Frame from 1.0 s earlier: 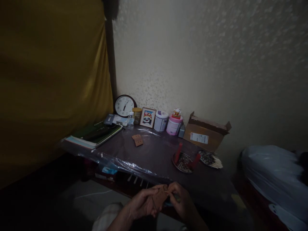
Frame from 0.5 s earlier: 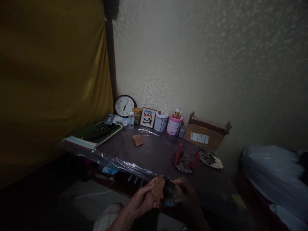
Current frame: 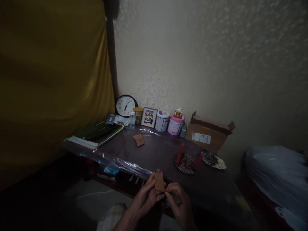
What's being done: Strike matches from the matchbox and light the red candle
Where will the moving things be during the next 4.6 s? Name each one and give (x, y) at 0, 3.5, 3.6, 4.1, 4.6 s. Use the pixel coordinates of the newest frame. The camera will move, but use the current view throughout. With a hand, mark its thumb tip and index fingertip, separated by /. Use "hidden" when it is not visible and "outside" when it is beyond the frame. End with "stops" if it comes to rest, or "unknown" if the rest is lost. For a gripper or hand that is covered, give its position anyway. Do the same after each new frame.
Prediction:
small brown matchbox: (159, 182) (162, 202) stops
wooden matchstick: (163, 192) (168, 198) stops
left hand: (155, 179)/(159, 172) (160, 208)/(161, 200) stops
right hand: (167, 192)/(167, 193) (174, 202)/(170, 200) (174, 203)/(170, 200) (174, 203)/(170, 201) (172, 203)/(169, 202)

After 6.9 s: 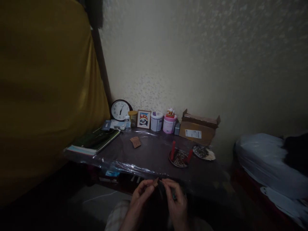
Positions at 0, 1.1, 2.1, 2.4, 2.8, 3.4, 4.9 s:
small brown matchbox: (155, 184) (155, 183) (138, 183) stops
wooden matchstick: (163, 182) (162, 183) (178, 165) (179, 163) (180, 162) (180, 161) (180, 155)
left hand: (152, 186)/(153, 182) (152, 184)/(154, 180) (131, 186)/(134, 180) (131, 186)/(134, 181) (132, 187)/(135, 181) stops
right hand: (167, 186)/(164, 185) (168, 187)/(163, 184) (182, 168)/(182, 165) (184, 165)/(183, 164) (185, 164)/(184, 164) (185, 162)/(183, 163) (184, 158)/(183, 158)

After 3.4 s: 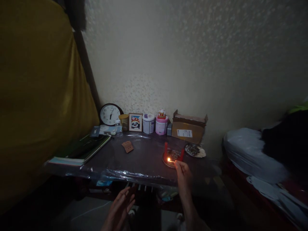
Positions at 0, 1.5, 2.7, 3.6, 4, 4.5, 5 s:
wooden matchstick: (172, 161) (172, 155) (172, 150) (174, 140) (173, 141) (171, 141) (169, 142)
right hand: (177, 162)/(175, 163) (176, 158)/(176, 158) (176, 150)/(176, 152) (178, 140)/(178, 143) (176, 141)/(176, 143) (174, 141)/(174, 143) (173, 142)/(172, 144)

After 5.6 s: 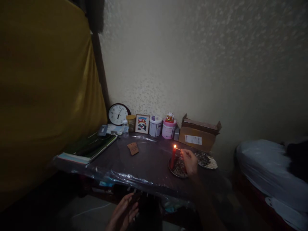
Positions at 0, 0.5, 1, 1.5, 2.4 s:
wooden matchstick: (178, 149) (178, 149) (178, 150) (178, 149) (177, 158)
right hand: (182, 150)/(181, 152) (182, 150)/(181, 151) (182, 151)/(180, 152) (182, 151)/(181, 152) (186, 155)/(184, 160)

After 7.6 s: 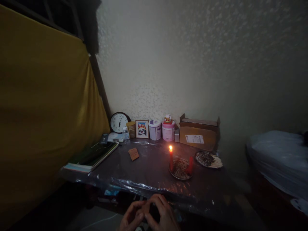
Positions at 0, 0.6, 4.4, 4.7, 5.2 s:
small brown matchbox: (146, 207) (155, 198) (154, 188) stops
right hand: (148, 214)/(147, 208) (158, 204)/(156, 196) (156, 193)/(156, 183) stops

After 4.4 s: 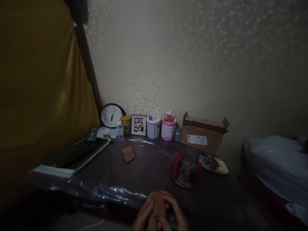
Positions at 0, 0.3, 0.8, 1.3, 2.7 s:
small brown matchbox: (159, 205) (157, 202) (158, 205) (156, 208) (160, 228)
left hand: (153, 217)/(154, 201) (153, 199)/(158, 196) (153, 201)/(158, 196) (151, 203)/(157, 196) (157, 217)/(166, 209)
right hand: (161, 213)/(160, 197) (159, 210)/(158, 194) (159, 209)/(159, 194) (158, 218)/(159, 196) (169, 214)/(168, 215)

